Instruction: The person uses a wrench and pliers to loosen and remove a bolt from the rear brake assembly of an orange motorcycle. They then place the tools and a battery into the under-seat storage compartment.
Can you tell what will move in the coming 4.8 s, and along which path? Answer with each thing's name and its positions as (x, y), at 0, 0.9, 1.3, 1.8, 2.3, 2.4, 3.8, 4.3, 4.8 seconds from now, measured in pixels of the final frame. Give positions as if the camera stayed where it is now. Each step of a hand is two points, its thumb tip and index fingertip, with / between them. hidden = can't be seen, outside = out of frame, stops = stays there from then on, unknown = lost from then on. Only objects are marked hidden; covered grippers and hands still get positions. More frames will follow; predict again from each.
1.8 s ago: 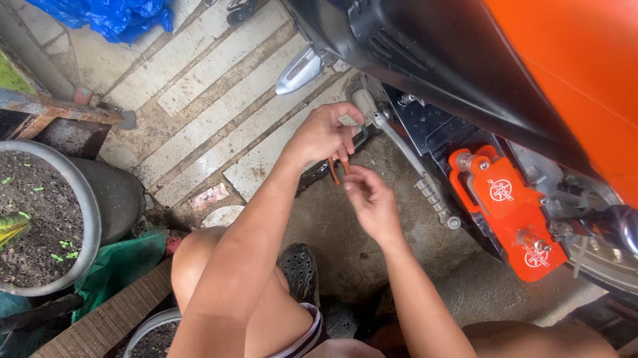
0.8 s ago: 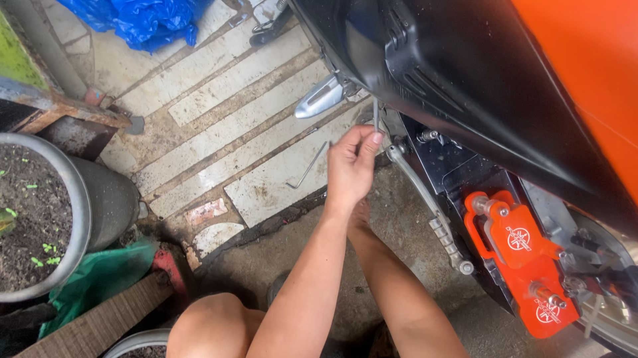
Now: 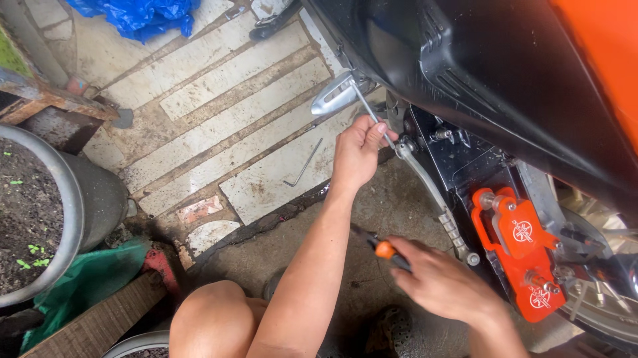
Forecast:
orange-handled long-nose pliers: (381, 248) (403, 246) (405, 248) (418, 253) (423, 250) (423, 248) (303, 70) (303, 76) (323, 96)
long silver metal rod: (372, 114) (340, 107) (318, 111) (369, 119) (371, 119) (371, 119) (375, 118) (384, 118) (385, 124)
left hand: (384, 124)/(387, 130) (341, 104)/(356, 119) (320, 113)/(342, 123) (376, 119)/(387, 127) (381, 119)/(390, 130) (382, 120)/(390, 130) (390, 121)/(392, 125) (394, 123)/(398, 126) (394, 124)/(398, 129)
right hand: (398, 274)/(394, 249) (413, 276)/(408, 231) (418, 278)/(417, 242) (425, 279)/(419, 239) (436, 283)/(433, 252) (435, 280)/(428, 244) (337, 83)/(345, 72) (336, 96)/(347, 84) (352, 103)/(355, 89)

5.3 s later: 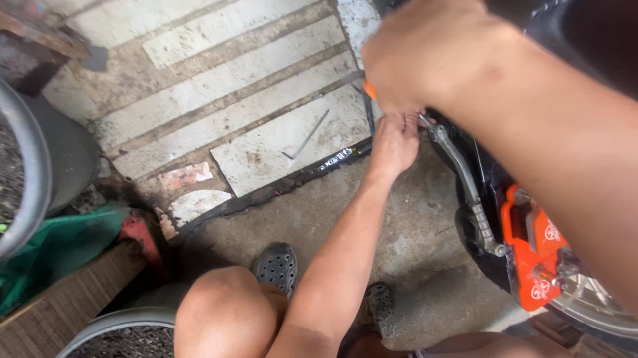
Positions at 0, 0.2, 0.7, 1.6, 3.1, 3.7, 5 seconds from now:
orange-handled long-nose pliers: (370, 88) (352, 39) (336, 34) (350, 37) (364, 57) (330, 6) (370, 1)
long silver metal rod: (423, 118) (406, 100) (405, 99) (415, 101) hidden (396, 96) hidden
right hand: (360, 48)/(364, 27) (388, 68)/(388, 47) (350, 39)/(354, 11) (389, 70)/(392, 54) (396, 72)/(404, 52) (349, 37)/outside (374, 40)/outside

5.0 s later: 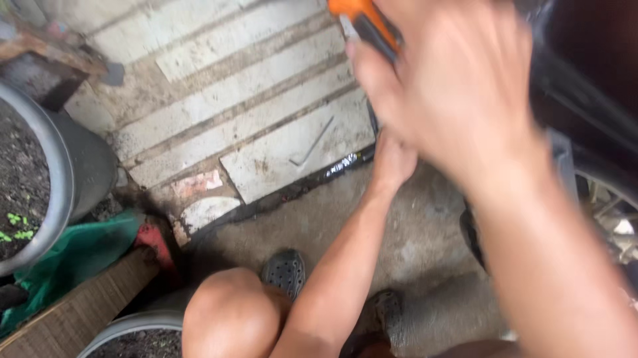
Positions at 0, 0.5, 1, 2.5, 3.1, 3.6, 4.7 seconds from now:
orange-handled long-nose pliers: (357, 14) (383, 237) (331, 153) (414, 183) stops
long silver metal rod: hidden (393, 109) (380, 103) (380, 96) (378, 96) (377, 97) (378, 91)
silver kick-start lever: (470, 184) (470, 184) (470, 184) (467, 187) (462, 185) (464, 184) (457, 180)
left hand: (418, 115)/(418, 105) (412, 117)/(417, 124) stops
right hand: (361, 49)/outside (360, 249)/(379, 227) (337, 192)/(348, 179) (493, 239)/(467, 219) (488, 239)/(463, 220) (490, 235)/(465, 216) (477, 235)/(459, 215)

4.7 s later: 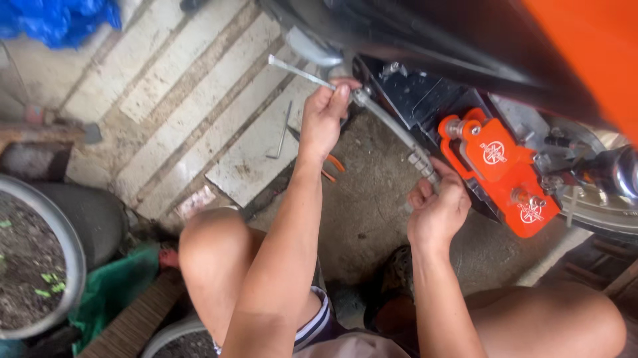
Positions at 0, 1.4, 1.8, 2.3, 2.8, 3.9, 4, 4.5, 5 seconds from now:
long silver metal rod: (309, 77) (315, 62) (317, 72) (318, 67) (318, 78) (321, 135) (321, 140) (341, 109) (340, 104)
left hand: (347, 87)/(359, 88) (348, 87)/(360, 89) (350, 80)/(361, 84) (350, 77)/(363, 81) (356, 85)/(361, 79) (328, 123)/(337, 96) (325, 123)/(333, 114) (331, 112)/(336, 119) (330, 103)/(330, 118)
right hand: (452, 176)/(433, 162) (454, 174)/(437, 161) (452, 171)/(437, 156) (451, 169)/(434, 156) (459, 171)/(440, 158) (466, 177)/(444, 167) (465, 178)/(443, 168) (459, 183)/(440, 171) (458, 181)/(438, 168)

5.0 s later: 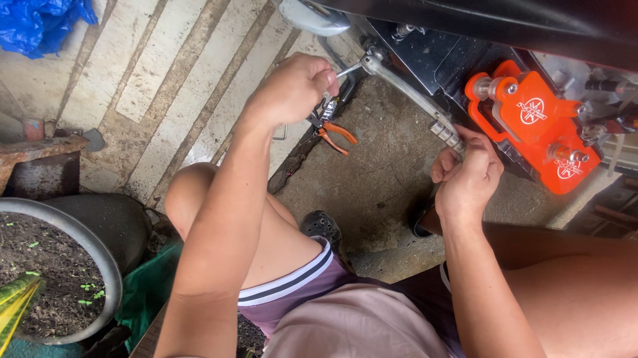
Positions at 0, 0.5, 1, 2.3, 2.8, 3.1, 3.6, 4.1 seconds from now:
silver kick-start lever: (417, 99) (418, 97) (414, 102) (411, 93) (402, 97) (404, 98) (404, 91) (410, 91)
left hand: (330, 73)/(331, 91) (346, 68)/(338, 85) (344, 76)/(342, 96) (342, 68)/(350, 68) (325, 76)/(359, 55) (321, 71)/(358, 50) (319, 68)/(358, 47) (322, 63)/(359, 43)
right hand: (477, 143)/(454, 131) (478, 139)/(454, 131) (460, 135)/(449, 143) (453, 130)/(448, 148) (440, 135)/(440, 133) (441, 129)/(433, 133) (443, 125)/(436, 133) (476, 131)/(450, 127)

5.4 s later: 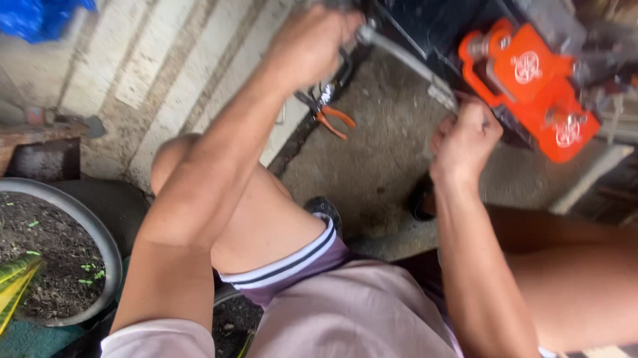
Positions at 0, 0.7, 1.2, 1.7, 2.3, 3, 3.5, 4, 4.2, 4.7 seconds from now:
silver kick-start lever: (411, 64) (404, 69) (405, 71) (408, 74) (401, 89) (399, 90) stops
left hand: (323, 56)/(357, 40) (320, 46)/(356, 30) (322, 40)/(354, 26) (323, 56)/(353, 51) (318, 55)/(354, 38) (336, 57)/(340, 61) (326, 55)/(336, 49) (344, 52)/(354, 48) (356, 46)/(350, 62) (348, 39)/(354, 59)
right hand: (470, 111)/(457, 118) (464, 111)/(448, 108) (466, 102)/(449, 100) (461, 114)/(443, 111) (449, 123)/(434, 117) (455, 122)/(436, 119) (456, 120)/(436, 118) (455, 120)/(435, 118) (451, 118)/(432, 115) (450, 120)/(436, 132)

